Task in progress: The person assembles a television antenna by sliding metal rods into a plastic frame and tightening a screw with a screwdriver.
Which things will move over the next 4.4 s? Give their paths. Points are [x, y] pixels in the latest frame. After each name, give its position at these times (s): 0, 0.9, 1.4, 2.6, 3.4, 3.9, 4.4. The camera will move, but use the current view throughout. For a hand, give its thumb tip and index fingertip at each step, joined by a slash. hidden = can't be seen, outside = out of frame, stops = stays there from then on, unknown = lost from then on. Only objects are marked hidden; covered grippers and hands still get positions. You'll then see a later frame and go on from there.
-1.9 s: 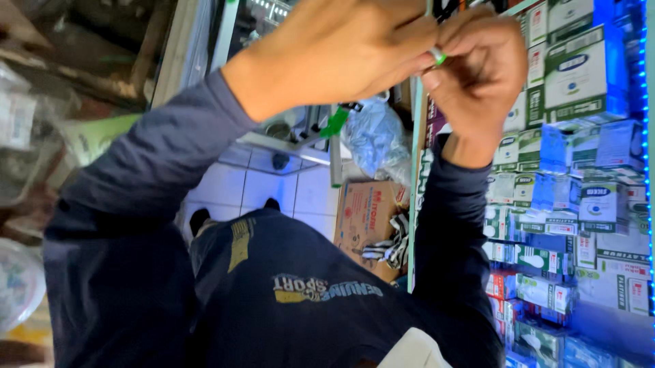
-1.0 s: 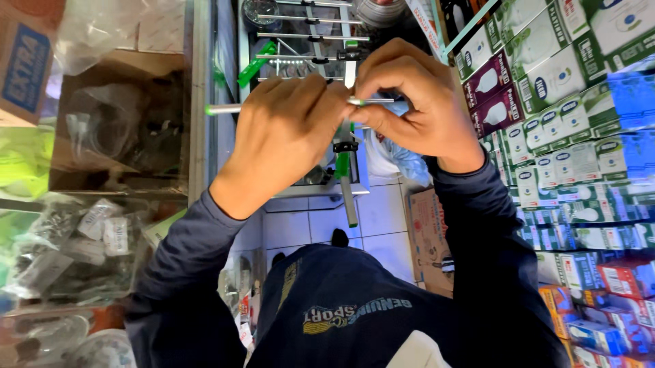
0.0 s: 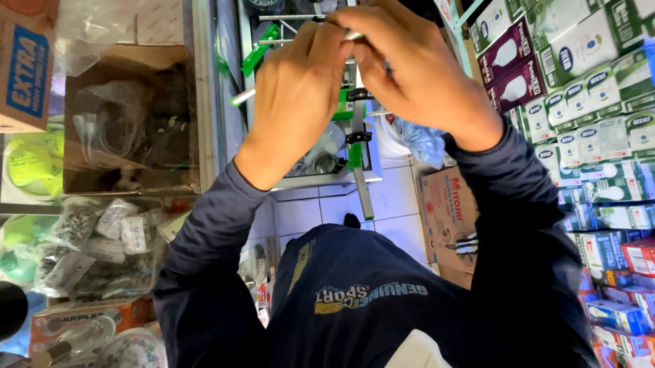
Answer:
short aluminium rod: [297, 67] hidden hidden [288, 96] [265, 88] [270, 70] [291, 45]
small green end cap: [234, 102] hidden hidden [205, 106] [199, 126] [195, 108] [376, 100]
left hand: [346, 46]/[332, 45] [382, 126]/[383, 124] [393, 133]/[401, 118] [372, 95]/[351, 78] [313, 51]/[307, 67] [329, 50]/[310, 52] outside
right hand: [360, 49]/[349, 27] [361, 165]/[380, 106] [375, 162]/[398, 121] [374, 96]/[379, 68] [341, 62]/[348, 45] [354, 46]/[336, 19] [405, 17]/[392, 21]

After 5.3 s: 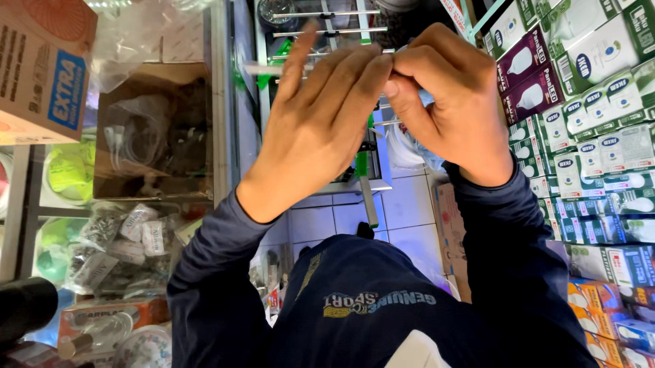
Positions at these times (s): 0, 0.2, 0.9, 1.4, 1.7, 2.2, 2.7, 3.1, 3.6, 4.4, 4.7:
short aluminium rod: [317, 70] [311, 98] hidden hidden hidden [311, 107] [310, 127] [312, 129] [296, 114] [271, 119] [283, 122]
left hand: [353, 101]/[376, 58] [364, 98]/[374, 66] [278, 102]/[283, 92] [271, 113]/[271, 121] [289, 107]/[291, 101] [370, 119]/[362, 106] [378, 135]/[369, 123] [374, 122]/[367, 115] [368, 99]/[348, 99] [314, 91]/[313, 95] [322, 89]/[317, 93]
right hand: [385, 76]/[395, 66] [392, 93]/[400, 77] [382, 166]/[382, 163] [359, 170]/[358, 156] [398, 147]/[401, 138] [383, 131]/[387, 105] [365, 79]/[384, 97] [359, 59]/[372, 77] [368, 82]/[373, 77] unknown

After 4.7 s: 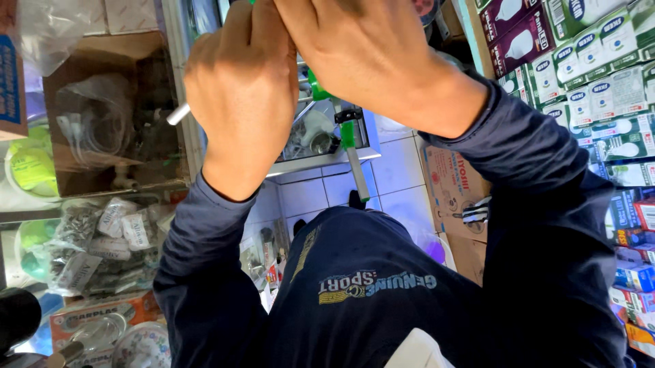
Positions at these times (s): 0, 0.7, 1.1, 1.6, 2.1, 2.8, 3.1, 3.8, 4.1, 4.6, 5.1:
short aluminium rod: [235, 76] [252, 72] [248, 63] [257, 62] [260, 70] [260, 67] [263, 72] [257, 54] [256, 59] [251, 52] [237, 61]
left hand: [275, 31]/[269, 37] [306, 42]/[295, 33] [314, 33]/[297, 31] [313, 48]/[309, 30] [302, 46]/[297, 35] [305, 46]/[301, 36] [302, 43]/[296, 37] [332, 44]/[313, 26] [317, 40]/[301, 40] [336, 44]/[318, 21] [322, 57]/[312, 42]

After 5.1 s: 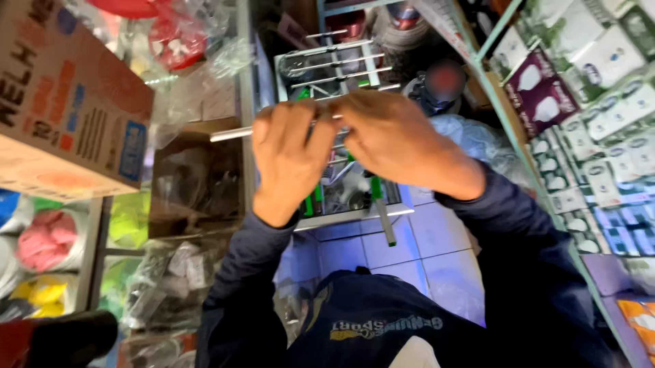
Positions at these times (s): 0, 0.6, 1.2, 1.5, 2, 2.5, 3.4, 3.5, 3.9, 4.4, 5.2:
short aluminium rod: [278, 125] [275, 133] [294, 145] [294, 148] [289, 143] hidden hidden hidden hidden [237, 210] hidden
left hand: [337, 120]/[329, 111] [325, 124]/[312, 117] [346, 145]/[332, 141] [350, 153]/[335, 144] [342, 144]/[327, 136] [285, 123]/[295, 106] [256, 87]/[251, 87] [248, 91]/[246, 94] [234, 107]/[228, 101] [208, 192]/[212, 192] [338, 200]/[337, 200]
right hand: [348, 131]/[335, 110] [338, 132]/[323, 108] [350, 148]/[355, 136] [356, 156]/[359, 144] [347, 147]/[352, 135] [492, 115]/[494, 112] [377, 183]/[379, 179] [377, 183]/[380, 179] [371, 187]/[373, 181] [382, 183]/[381, 178] [358, 200]/[361, 197]

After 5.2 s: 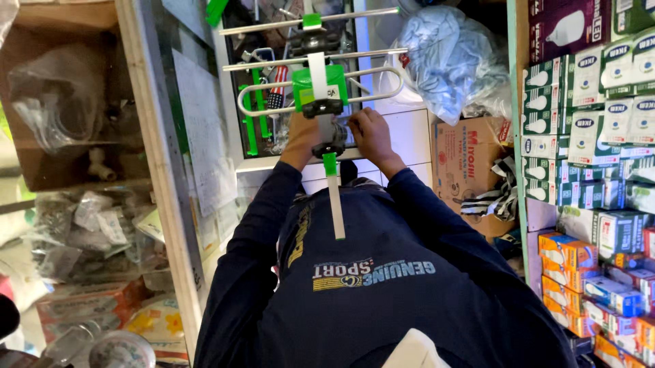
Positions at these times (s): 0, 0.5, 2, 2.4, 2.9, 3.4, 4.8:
small green end cap: hidden hidden [304, 177] [204, 69] [224, 33] [224, 32] hidden
left hand: [321, 117]/[321, 116] [321, 118]/[319, 117] [295, 179]/[303, 170] [204, 76]/[201, 72] [219, 39]/[217, 33] [221, 37]/[220, 33] [208, 30]/[246, 40]
right hand: [349, 124]/[353, 121] [349, 120]/[354, 117] [326, 183]/[317, 173] [453, 15]/outside [404, 29]/[409, 1] [405, 29]/[407, 2] [401, 35]/[402, 7]

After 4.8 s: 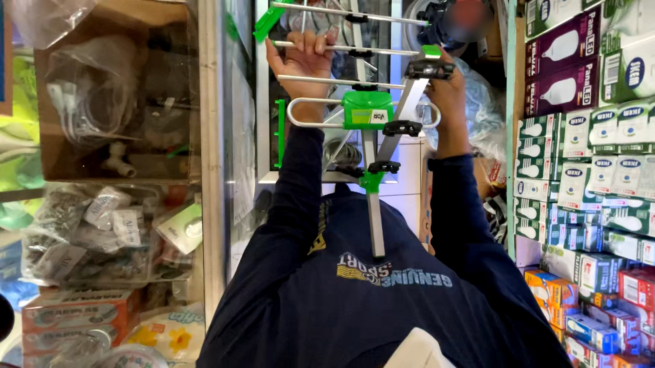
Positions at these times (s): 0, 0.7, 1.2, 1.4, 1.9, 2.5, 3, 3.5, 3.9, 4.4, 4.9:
TV antenna with green plastic fittings: [368, 108] [372, 112] [362, 108] [362, 108] [362, 108] [368, 97] [398, 87] [385, 77] [379, 78] [384, 84] [384, 84]
left hand: [265, 37]/[298, 52] [275, 35]/[301, 53] [274, 94]/[279, 94] [299, 137]/[295, 131] [303, 153]/[301, 147] [310, 112]/[319, 100] [315, 78]/[350, 66] [344, 65]/[386, 63] [342, 70]/[381, 62] [347, 72]/[383, 69] [345, 73]/[383, 70]
right hand: [428, 73]/[433, 50] [434, 69]/[441, 45] [428, 127]/[429, 119] [385, 147]/[387, 138] [368, 135]/[371, 122] [429, 105]/[426, 99] [445, 79]/[443, 77] [453, 71]/[450, 68] [453, 68]/[449, 66] [458, 73]/[452, 70] [456, 73]/[452, 70]

